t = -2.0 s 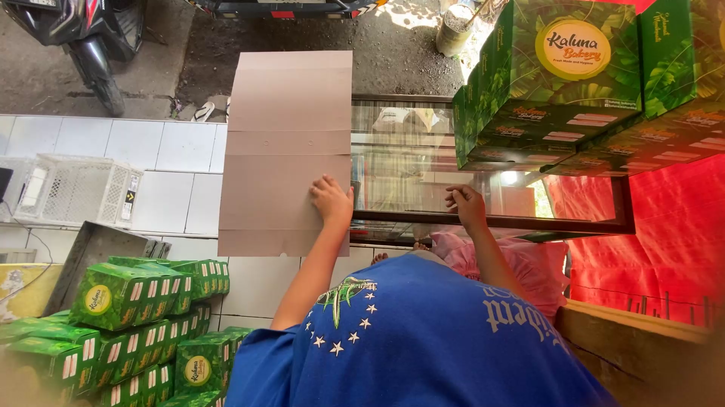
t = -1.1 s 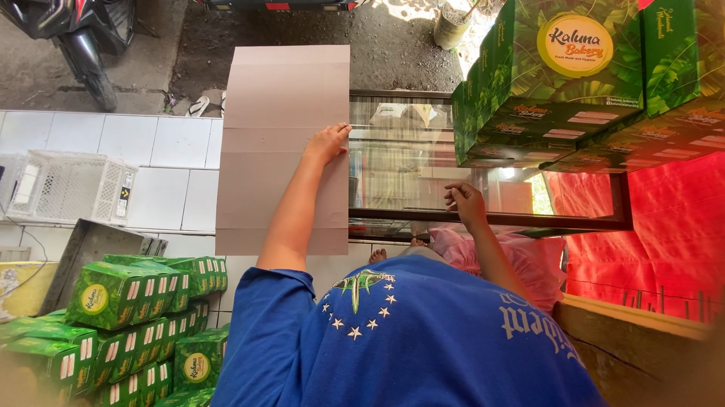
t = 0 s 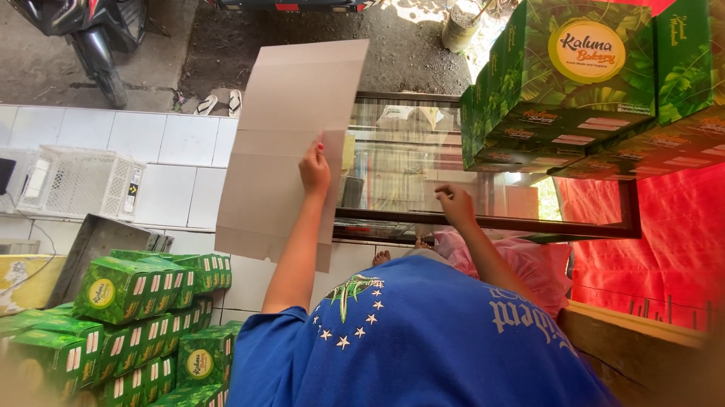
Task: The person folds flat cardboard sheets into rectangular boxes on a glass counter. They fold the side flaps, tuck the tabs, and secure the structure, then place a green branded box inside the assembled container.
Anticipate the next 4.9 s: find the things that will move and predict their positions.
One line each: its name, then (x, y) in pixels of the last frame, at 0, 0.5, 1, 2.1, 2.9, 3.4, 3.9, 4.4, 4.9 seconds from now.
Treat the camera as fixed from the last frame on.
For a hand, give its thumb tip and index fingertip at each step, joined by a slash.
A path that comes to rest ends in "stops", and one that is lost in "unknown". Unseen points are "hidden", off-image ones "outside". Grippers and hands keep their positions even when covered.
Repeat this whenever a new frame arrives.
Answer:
green printed box blank with plain back: (290, 153) (319, 170) (260, 122) (314, 149) (324, 160) (344, 160) (364, 153) (370, 152) (340, 152)
plain flat cardboard sheet: hidden hidden (329, 168) (235, 199) (235, 199) (235, 199) (272, 176) (279, 178) (255, 180)
left hand: (319, 148)/(322, 132) (359, 183)/(361, 172) (248, 153)/(254, 151) (375, 182)/(363, 159) (369, 197)/(352, 173) (333, 190)/(315, 168) (293, 187)/(272, 173) (269, 179)/(244, 169) (256, 185)/(237, 187)
right hand: (439, 193)/(437, 190) (377, 208)/(370, 189) (377, 205)/(372, 186) (372, 204)/(370, 208) (391, 200)/(389, 205) (410, 199)/(410, 203) (438, 177)/(439, 176) (445, 177)/(444, 173) (413, 193)/(412, 194)

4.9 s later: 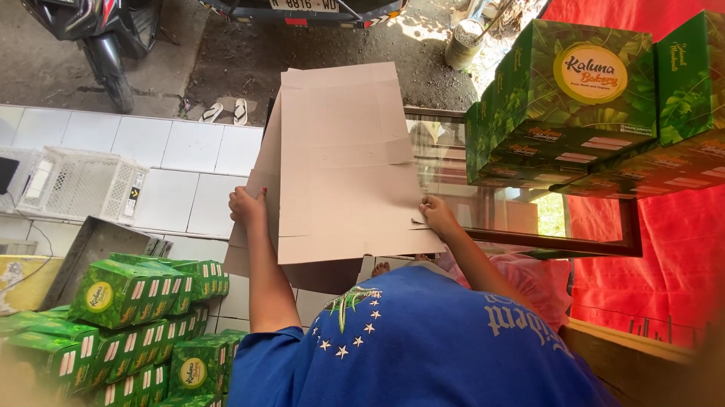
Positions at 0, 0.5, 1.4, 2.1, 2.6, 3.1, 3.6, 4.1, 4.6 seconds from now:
green printed box blank with plain back: (349, 161) (369, 155) (364, 148) (380, 128) (387, 150) (382, 155) (371, 164) (380, 158) (380, 152)
plain flat cardboard sheet: (266, 187) (276, 190) (277, 198) (291, 187) (283, 162) (285, 160) (283, 169) stops
left hand: (263, 190)/(244, 191) (261, 191)/(245, 197) (262, 192)/(246, 196) (255, 188)/(241, 195) (260, 195)/(246, 201) (264, 199)/(247, 199) (265, 200)/(249, 195) (395, 267)/(397, 226) (393, 244)/(394, 226)
right hand: (419, 204)/(419, 205) (448, 168)/(444, 168) (440, 161)/(438, 165) (459, 110)/(456, 109) (451, 175)/(450, 178) (446, 203)/(446, 202) (443, 203)/(444, 200) (446, 193)/(446, 190) (410, 261)/(401, 228)

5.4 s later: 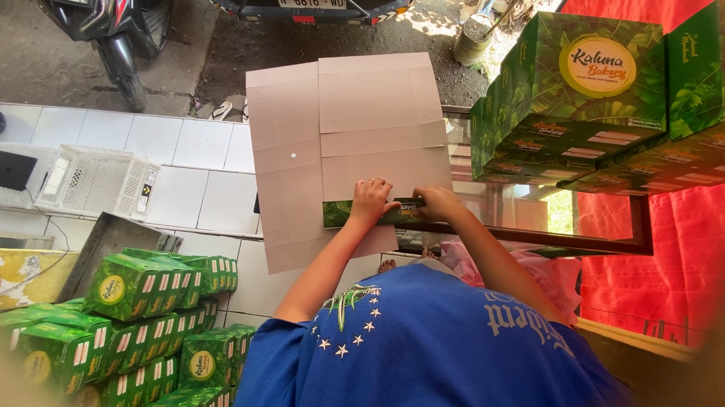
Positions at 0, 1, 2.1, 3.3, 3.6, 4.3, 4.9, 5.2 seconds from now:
green printed box blank with plain back: (383, 141) (387, 144) (389, 138) (397, 144) (393, 143) (380, 114) (363, 162) (390, 180)
left hand: (399, 205)/(389, 188) (388, 225)/(390, 204) (385, 206)/(385, 207) (347, 223)/(350, 223) (347, 222)/(349, 220) (355, 159)/(357, 156) (373, 191)/(372, 194) (385, 184)/(399, 186)
right hand: (420, 214)/(417, 201) (401, 238)/(397, 207) (407, 206)/(401, 204) (453, 212)/(446, 211) (449, 210)/(442, 208) (439, 195)/(457, 174) (428, 206)/(428, 196) (437, 182)/(411, 184)

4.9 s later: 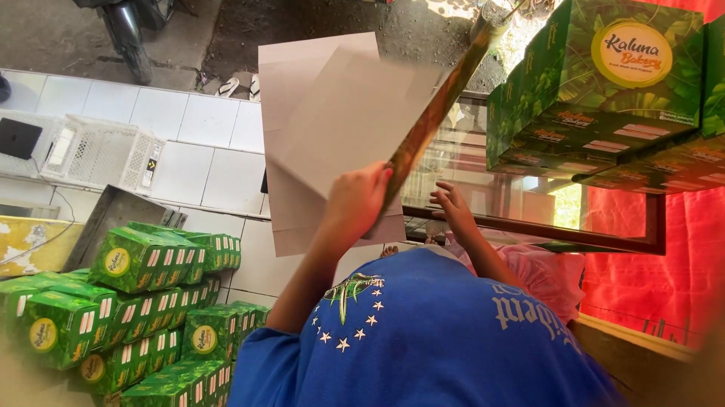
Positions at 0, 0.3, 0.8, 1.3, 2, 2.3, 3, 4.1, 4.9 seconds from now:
green printed box blank with plain back: (379, 141) (401, 165) (394, 167) (391, 173) (391, 173) (390, 172) (377, 158) (383, 153) (370, 146)
left hand: (387, 172)/(386, 175) (397, 168)/(411, 170) (373, 191)/(364, 178) (388, 195)/(382, 171) (390, 194)/(383, 169) (389, 192)/(381, 168) (383, 175)/(369, 154) (381, 166)/(365, 167) (343, 162)/(332, 157)
right hand: (438, 193)/(439, 183) (450, 169)/(422, 170) (427, 171)/(435, 165) (438, 169)/(456, 153) (436, 197)/(445, 177) (443, 221)/(444, 202) (437, 194)/(439, 175) (451, 194)/(453, 179) (398, 172)/(420, 154)

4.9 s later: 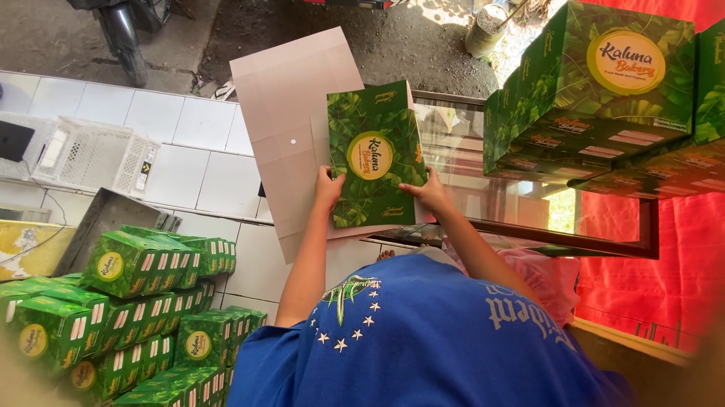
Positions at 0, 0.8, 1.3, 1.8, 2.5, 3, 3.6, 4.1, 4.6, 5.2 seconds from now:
green printed box blank with plain back: (372, 158) (375, 181) (377, 185) (376, 187) (376, 184) (375, 183) (373, 189) (374, 186) (384, 173) (406, 170)
left hand: (344, 174)/(333, 169) (375, 191)/(366, 167) (405, 200)/(405, 175) (404, 200)/(404, 177) (406, 196)/(405, 173) (405, 195)/(404, 172) (336, 188)/(309, 177) (324, 183)/(316, 180) (348, 179)/(373, 182) (392, 192)/(380, 174)
right hand: (400, 186)/(422, 166) (406, 206)/(431, 200) (405, 210)/(421, 170) (412, 198)/(427, 157) (424, 241)/(437, 220) (425, 247)/(435, 226) (428, 216)/(431, 204) (425, 213)/(426, 205) (427, 203)/(423, 199) (431, 195)/(424, 191)

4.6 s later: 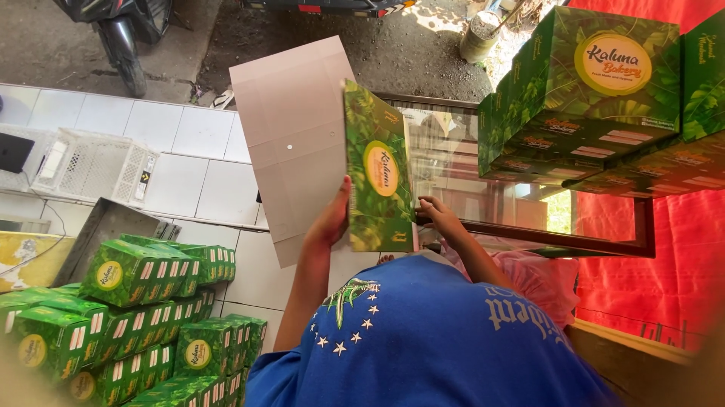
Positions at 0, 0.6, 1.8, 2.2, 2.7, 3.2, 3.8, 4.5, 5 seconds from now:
green printed box blank with plain back: (379, 172) (402, 168) (395, 192) (395, 193) (393, 192) (392, 198) (392, 196) stops
left hand: (344, 178)/(369, 181) (387, 189)/(376, 173) (370, 176)/(342, 150) (373, 170)/(349, 146) (350, 156)/(331, 143) (335, 161)/(344, 168) (343, 190)/(356, 198) (349, 213)/(355, 229) (369, 208)/(330, 186)
right hand: (423, 201)/(419, 198) (426, 194)/(420, 190) (419, 208)/(433, 189) (420, 211)/(433, 189) (420, 210)/(433, 190) (423, 212)/(426, 193) (427, 207)/(428, 190) (430, 203)/(433, 187) (425, 205)/(431, 185)

